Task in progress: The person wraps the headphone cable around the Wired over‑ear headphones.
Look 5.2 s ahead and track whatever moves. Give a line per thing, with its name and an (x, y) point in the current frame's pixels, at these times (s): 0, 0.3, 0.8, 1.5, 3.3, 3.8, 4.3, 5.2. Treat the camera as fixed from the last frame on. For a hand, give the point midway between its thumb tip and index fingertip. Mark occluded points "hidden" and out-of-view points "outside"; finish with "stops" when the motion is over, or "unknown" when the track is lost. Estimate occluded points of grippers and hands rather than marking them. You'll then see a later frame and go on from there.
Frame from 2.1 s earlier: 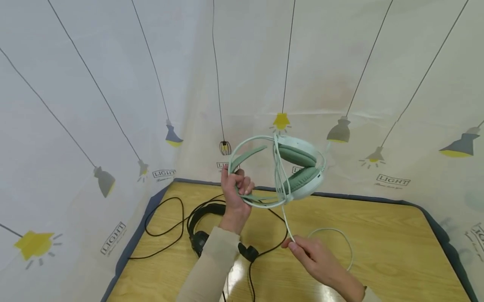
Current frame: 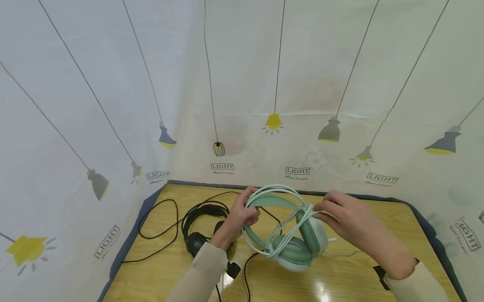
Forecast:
mint green wired headphones: (290, 230) (291, 232) (291, 234) (292, 238) (295, 193) (288, 182) (268, 165) (280, 186)
left hand: (260, 202) (259, 203) (258, 206) (253, 204) (245, 188) (240, 182) (228, 176) (246, 183)
right hand: (311, 212) (315, 205) (317, 200) (317, 206) (297, 232) (296, 228) (298, 226) (291, 233)

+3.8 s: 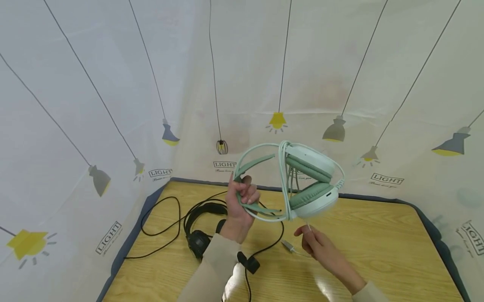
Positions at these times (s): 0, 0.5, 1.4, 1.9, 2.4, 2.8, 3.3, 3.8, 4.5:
mint green wired headphones: (292, 181) (271, 164) (283, 186) (292, 197) (293, 210) (291, 214) (296, 224) (297, 231) (295, 234)
left hand: (243, 181) (231, 175) (249, 182) (259, 187) (263, 190) (263, 193) (267, 197) (267, 200) (261, 199)
right hand: (299, 228) (301, 227) (294, 234) (304, 228) (307, 231) (319, 227) (324, 214) (326, 205) (317, 204)

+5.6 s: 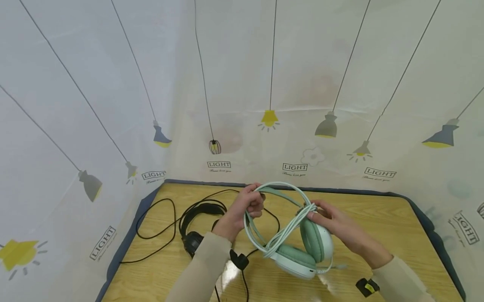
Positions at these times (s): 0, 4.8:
mint green wired headphones: (291, 233) (357, 225)
left hand: (262, 194) (191, 211)
right hand: (305, 207) (397, 212)

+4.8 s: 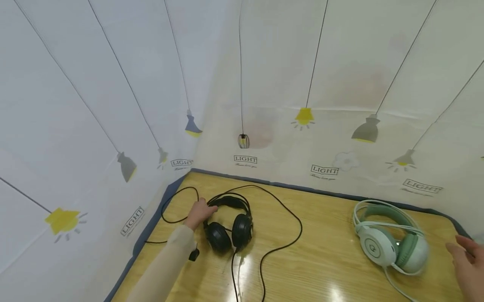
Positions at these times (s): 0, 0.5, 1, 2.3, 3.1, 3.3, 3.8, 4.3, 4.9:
black wired headphones: (228, 224) (230, 224) (236, 225) (295, 219) (307, 224) (308, 227) (309, 235) (309, 234) (306, 233)
left hand: (214, 203) (212, 210) (225, 193) (275, 182) (290, 188) (298, 188) (299, 204) (294, 196) (283, 194)
right hand: (442, 231) (432, 238) (420, 235) (327, 200) (332, 197) (330, 199) (324, 200) (317, 195) (321, 196)

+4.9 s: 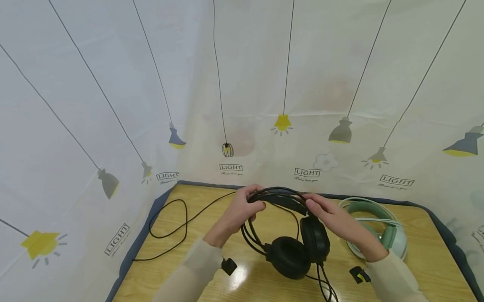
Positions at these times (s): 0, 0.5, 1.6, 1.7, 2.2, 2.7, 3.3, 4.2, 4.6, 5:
black wired headphones: (290, 233) (286, 205) (256, 177) (256, 178) (248, 173) (249, 179) (260, 195) (277, 225) (284, 232) (297, 227)
left hand: (266, 197) (243, 181) (218, 175) (217, 176) (210, 179) (217, 174) (236, 179) (252, 192) (249, 193) (247, 185)
right hand: (302, 196) (338, 207) (337, 228) (337, 227) (355, 226) (331, 233) (323, 217) (307, 199) (306, 200) (311, 192)

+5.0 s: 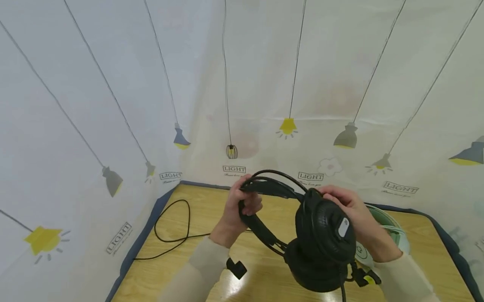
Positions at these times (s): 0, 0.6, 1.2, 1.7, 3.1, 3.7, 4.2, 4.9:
black wired headphones: (302, 231) (304, 183) (294, 177) (282, 177) (299, 202) (295, 209) (293, 222) (302, 235)
left hand: (253, 187) (249, 173) (246, 173) (242, 173) (270, 184) (273, 187) (272, 192) (264, 195)

